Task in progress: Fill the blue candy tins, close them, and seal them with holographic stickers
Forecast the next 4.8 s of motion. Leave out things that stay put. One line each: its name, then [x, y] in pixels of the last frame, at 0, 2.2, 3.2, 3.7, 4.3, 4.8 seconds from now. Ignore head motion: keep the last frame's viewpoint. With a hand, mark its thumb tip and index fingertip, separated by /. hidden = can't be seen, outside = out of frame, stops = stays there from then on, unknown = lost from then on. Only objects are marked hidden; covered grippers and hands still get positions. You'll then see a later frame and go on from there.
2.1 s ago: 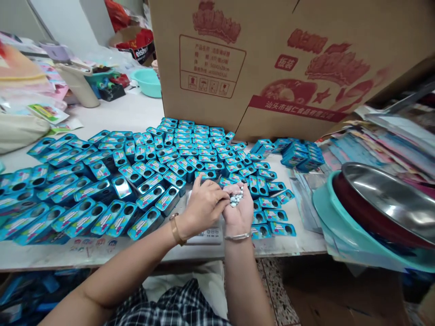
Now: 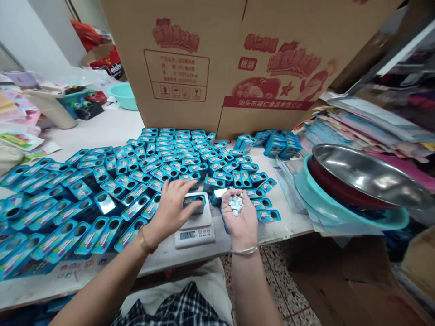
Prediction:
handful of pale blue candies: [236, 204] [304, 260] [245, 223] [223, 197] [209, 188] [227, 187]
left hand: [200, 201]/[199, 184] [196, 201]/[204, 181] [146, 263]/[166, 242] [153, 258]/[176, 242] [200, 202]/[203, 191] [190, 202]/[187, 179]
right hand: [241, 191]/[243, 193] [301, 245]/[313, 246] [244, 209]/[248, 214] [225, 183]/[226, 189] [219, 169]/[214, 177] [229, 174]/[230, 181]

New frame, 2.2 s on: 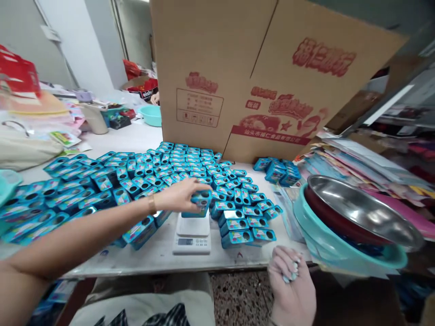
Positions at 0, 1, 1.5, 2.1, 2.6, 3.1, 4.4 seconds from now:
blue candy tin: hidden [157, 247] [162, 247] [163, 239] stops
handful of pale blue candies: [292, 272] [240, 230] [223, 205] [212, 195] [228, 197] [246, 210] [230, 210]
left hand: [200, 203]/[210, 187] [147, 255]/[167, 239] [154, 251]/[177, 240] [202, 207]/[206, 198] [195, 205]/[195, 185] [176, 204]/[177, 192] [202, 192]/[204, 195]
right hand: [289, 255]/[300, 260] [241, 216]/[244, 222] [226, 193]/[227, 198] [223, 181]/[218, 186] [231, 186]/[231, 192] [248, 200]/[249, 205] [232, 198]/[234, 203]

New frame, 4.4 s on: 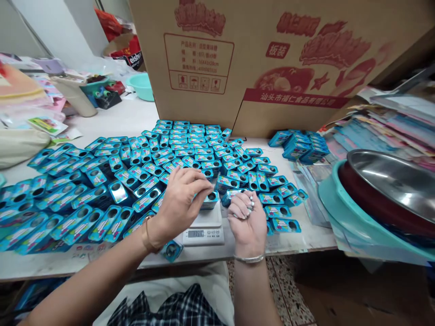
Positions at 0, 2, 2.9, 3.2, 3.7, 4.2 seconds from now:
blue candy tin: [170, 250] hidden [184, 225] [204, 204] [199, 199] [197, 199]
handful of pale blue candies: [249, 206] outside [292, 240] [283, 228] [250, 201] [235, 188]
left hand: [211, 189]/[214, 191] [330, 223]/[326, 210] [184, 231]/[190, 219] [208, 213]/[209, 185] [156, 216]/[138, 181] [201, 206]/[200, 182]
right hand: [250, 192]/[253, 198] outside [291, 223]/[300, 233] [284, 211]/[290, 220] [252, 188]/[252, 195] [243, 171]/[238, 180]

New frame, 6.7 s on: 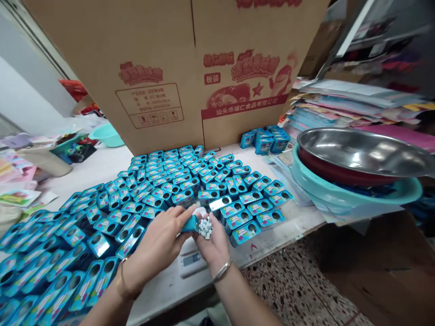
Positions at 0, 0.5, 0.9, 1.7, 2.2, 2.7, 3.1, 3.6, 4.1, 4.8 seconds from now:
blue candy tin: [190, 224] [190, 229] [186, 220] [170, 223] [177, 221] [186, 219] [175, 222] [180, 219] [187, 218] [221, 133]
handful of pale blue candies: [205, 228] [204, 228] [219, 219] [224, 211] [205, 202] [202, 202] [218, 204] [203, 206] [221, 208] hidden
left hand: [191, 224]/[200, 202] [189, 230]/[201, 205] [188, 225]/[186, 212] [151, 236]/[139, 216] [185, 227]/[179, 204] [195, 224]/[191, 208] [170, 229]/[163, 209] [186, 226]/[182, 208] [188, 228]/[186, 210] [224, 135]/[220, 129]
right hand: [209, 210]/[206, 209] [204, 209]/[202, 210] [222, 203]/[222, 207] [225, 194]/[224, 200] [209, 182]/[205, 191] [207, 182]/[205, 191] [221, 187]/[219, 194] [210, 184]/[206, 193] [218, 192]/[222, 197] unknown

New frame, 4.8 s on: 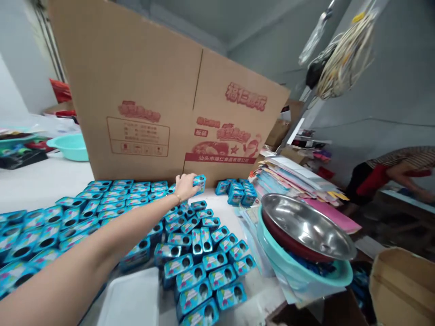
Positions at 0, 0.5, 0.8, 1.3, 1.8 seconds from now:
left hand: [200, 185]/[198, 178] [208, 189]/[201, 189] outside/[59, 257] unknown

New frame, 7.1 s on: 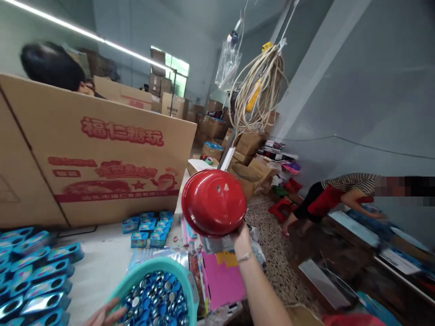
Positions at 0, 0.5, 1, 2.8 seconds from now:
teal basin of blue lids: [154, 302] [154, 302] outside outside

